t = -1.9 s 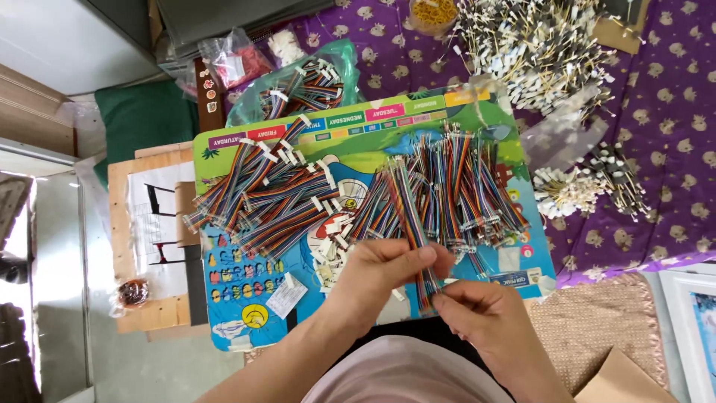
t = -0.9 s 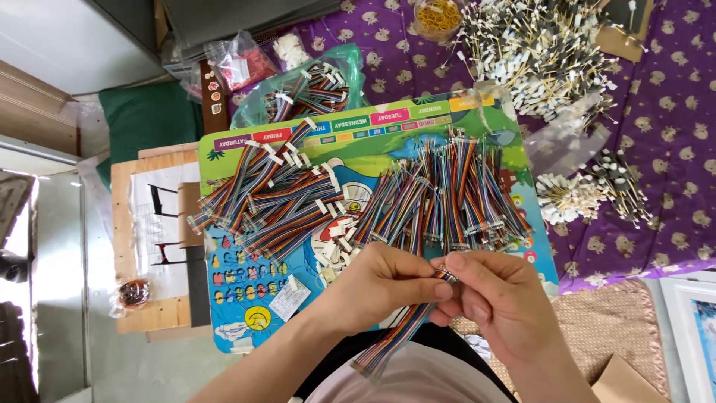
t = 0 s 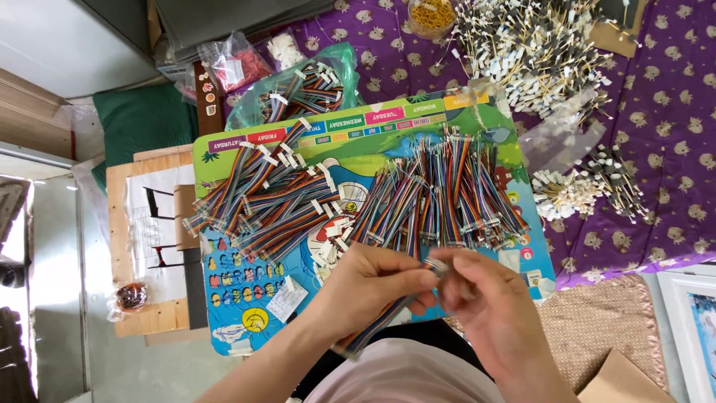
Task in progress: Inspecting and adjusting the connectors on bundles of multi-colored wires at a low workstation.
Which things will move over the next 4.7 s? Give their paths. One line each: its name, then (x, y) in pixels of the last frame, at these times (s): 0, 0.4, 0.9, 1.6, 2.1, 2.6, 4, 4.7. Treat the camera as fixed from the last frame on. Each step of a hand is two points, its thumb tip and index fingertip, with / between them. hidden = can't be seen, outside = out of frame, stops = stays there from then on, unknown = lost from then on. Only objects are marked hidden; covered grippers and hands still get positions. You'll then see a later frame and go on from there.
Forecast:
multi-colored wire bundle: (388, 312) (383, 310) (373, 315) (362, 319) (359, 318) (359, 319) (268, 218) (270, 218)
left hand: (434, 278)/(434, 294) (424, 304)/(429, 316) (421, 319)/(425, 327) (417, 320)/(406, 334) (411, 325)/(403, 336) (415, 314)/(399, 330) (311, 198)/(305, 176) (435, 264)/(424, 283)
right hand: (459, 262)/(434, 254) (443, 292)/(432, 274) (438, 307)/(428, 303) (441, 306)/(428, 300) (436, 318)/(426, 312) (430, 306)/(425, 297) (452, 250)/(469, 243) (456, 282)/(435, 294)

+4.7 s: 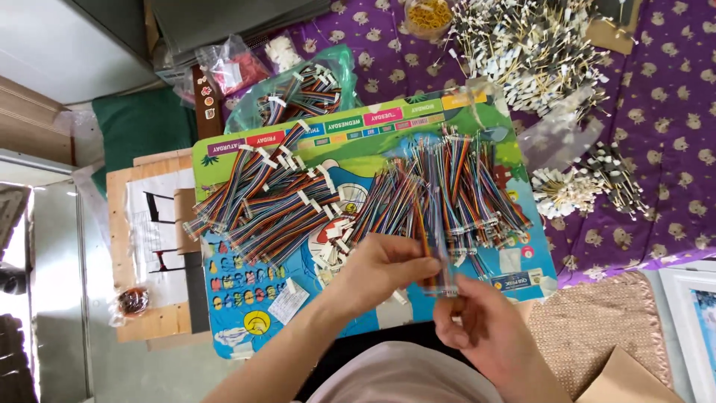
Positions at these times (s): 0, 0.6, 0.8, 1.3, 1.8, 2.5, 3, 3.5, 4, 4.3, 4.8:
multi-colored wire bundle: (434, 237) (414, 233) (403, 238) (410, 240) (408, 273) (401, 329) (385, 329) (387, 337) (381, 311) (372, 332) (374, 334)
left hand: (436, 264)/(424, 283) (439, 281)/(444, 284) (438, 272)/(440, 277) (432, 270)/(427, 292) (412, 216)/(424, 228) (444, 287)/(447, 295) (433, 286)/(439, 293) (442, 290)/(446, 309) (423, 279)/(425, 293) (421, 326)/(419, 345) (431, 328)/(425, 345)
right hand: (457, 281)/(436, 294) (428, 290)/(432, 320) (428, 290)/(438, 329) (430, 291)/(445, 329) (421, 325)/(413, 339) (466, 247)/(433, 262) (451, 260)/(459, 317) (441, 267)/(430, 271) (460, 267)/(440, 248) (431, 314)/(420, 280) (441, 310)/(424, 305)

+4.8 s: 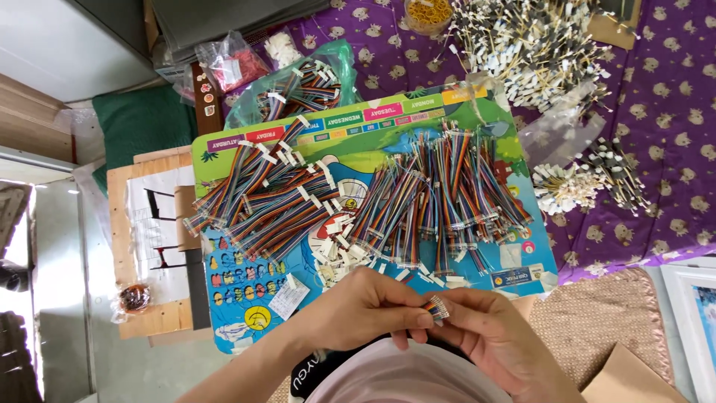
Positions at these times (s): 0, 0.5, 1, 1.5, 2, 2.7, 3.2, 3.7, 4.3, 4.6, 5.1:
multi-colored wire bundle: (374, 327) (363, 324) (364, 321) (362, 322) (362, 321) (362, 316) (369, 316) (374, 305) (349, 312) (246, 191) hidden
handful of white plastic connectors: (339, 259) (339, 259) (339, 259) (339, 259) (339, 259) (339, 259) (339, 259) (339, 259) (339, 259) (339, 259) (325, 262)
left hand: (430, 320)/(424, 337) (420, 330)/(412, 342) (419, 330)/(408, 342) (416, 331)/(405, 344) (418, 328)/(402, 344) (420, 323)/(397, 335) (422, 313)/(411, 332) (423, 300)/(402, 312) (397, 307)/(392, 323) (286, 159)/(288, 166) (354, 288)/(347, 241)
right hand: (441, 303)/(424, 298) (441, 312)/(429, 300) (442, 316)/(429, 304) (442, 319)/(426, 306) (439, 317)/(429, 306) (439, 310)/(434, 306) (440, 313)/(435, 308) (436, 301)/(436, 293) (403, 308)/(400, 300) (388, 283)/(381, 275) (366, 299)/(360, 276)

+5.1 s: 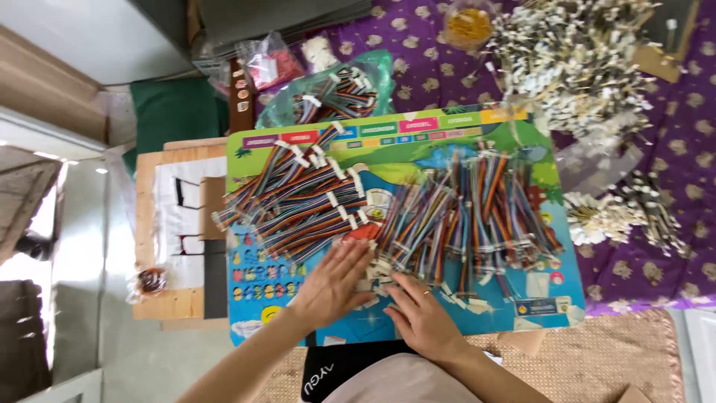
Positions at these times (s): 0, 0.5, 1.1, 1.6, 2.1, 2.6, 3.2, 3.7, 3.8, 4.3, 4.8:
multi-colored wire bundle: hidden hidden hidden hidden hidden hidden hidden (470, 207) (466, 208) (467, 239) (447, 251)
handful of white plastic connectors: (375, 278) (369, 284) (362, 280) (363, 279) (367, 283) (378, 274) (466, 268) (501, 316) (514, 311) (551, 315) (523, 341)
left hand: (376, 299)/(373, 251) (378, 302)/(376, 255) (368, 323)/(356, 264) (371, 335)/(360, 260) (388, 322)/(375, 254) (391, 287)/(378, 242) (445, 293)/(425, 277) (466, 239)/(487, 225) (465, 238)/(480, 236) (456, 259)/(461, 258) (458, 281)/(449, 307)
right hand: (387, 312)/(383, 287) (358, 325)/(365, 274) (353, 311)/(353, 270) (361, 301)/(353, 286) (361, 294)/(369, 289) (375, 269)/(376, 270) (430, 243)/(409, 248) (467, 285)/(453, 275) (485, 278)/(461, 278) (469, 284)/(484, 310) (460, 300)/(449, 315)

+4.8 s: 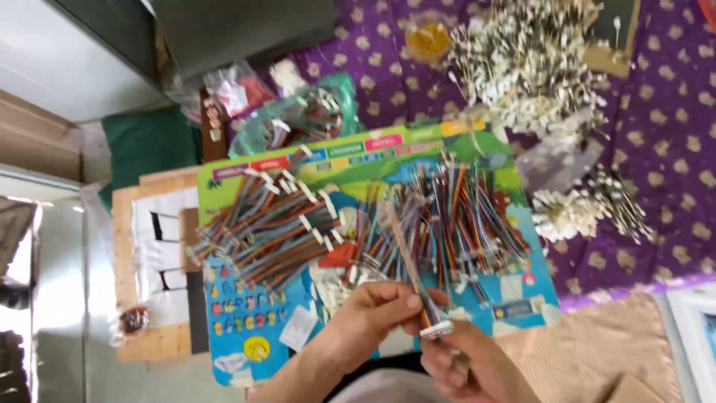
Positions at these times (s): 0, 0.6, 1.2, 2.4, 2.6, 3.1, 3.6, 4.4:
multi-colored wire bundle: (412, 269) (406, 263) (400, 288) (390, 352) (387, 346) (379, 368) (374, 364) (360, 352)
handful of white plastic connectors: (460, 364) hidden hidden (475, 314) (470, 319) (458, 331) (463, 336) (472, 345)
left hand: (420, 299)/(413, 326) (424, 282)/(426, 300) (403, 235)/(414, 255) (431, 312)/(435, 332) (425, 309)/(428, 320) (428, 348)/(421, 368) (420, 351)/(417, 364) (411, 354)/(402, 368)
right hand: (430, 315)/(422, 330) (420, 330)/(427, 360) (420, 347)/(403, 345) (429, 291)/(418, 287) (449, 275)/(415, 292) (431, 300)/(424, 286) (411, 309)/(388, 300) (433, 343)/(424, 332)

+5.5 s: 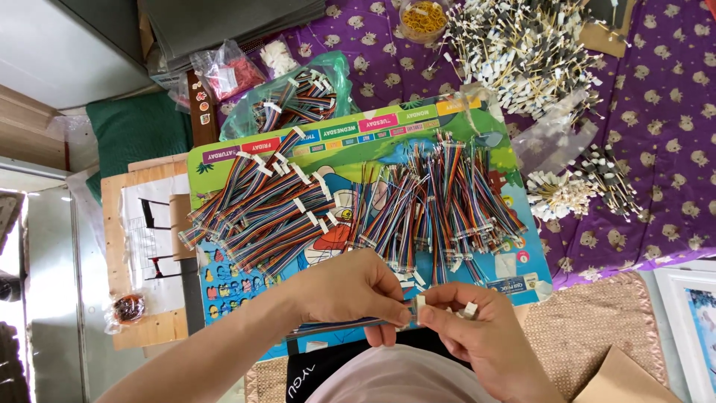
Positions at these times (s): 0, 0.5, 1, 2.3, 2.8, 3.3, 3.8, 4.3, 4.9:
multi-colored wire bundle: (356, 324) (354, 322) (356, 305) hidden hidden hidden hidden hidden hidden
multi-colored wire bundle: hidden hidden hidden (417, 241) (401, 317) (396, 332) (393, 331) (393, 320) (380, 311)
handful of white plastic connectors: (468, 312) (456, 322) (457, 303) (466, 316) (456, 295) hidden hidden hidden (465, 301)
left hand: (409, 320)/(392, 333) (401, 322)/(379, 347) (401, 298)/(378, 309) (439, 275)/(445, 278) (450, 282)/(429, 308) (436, 300)/(435, 309) (441, 302)/(434, 312) (435, 286)/(439, 301) (418, 283)/(425, 294)
right hand: (422, 311)/(421, 305) (413, 321)/(414, 320) (414, 298)/(414, 288) (420, 307)/(433, 331) (451, 259)/(435, 268) (441, 257)/(422, 273) (443, 266)/(418, 279) (450, 260)/(460, 312) (467, 282)/(441, 269)

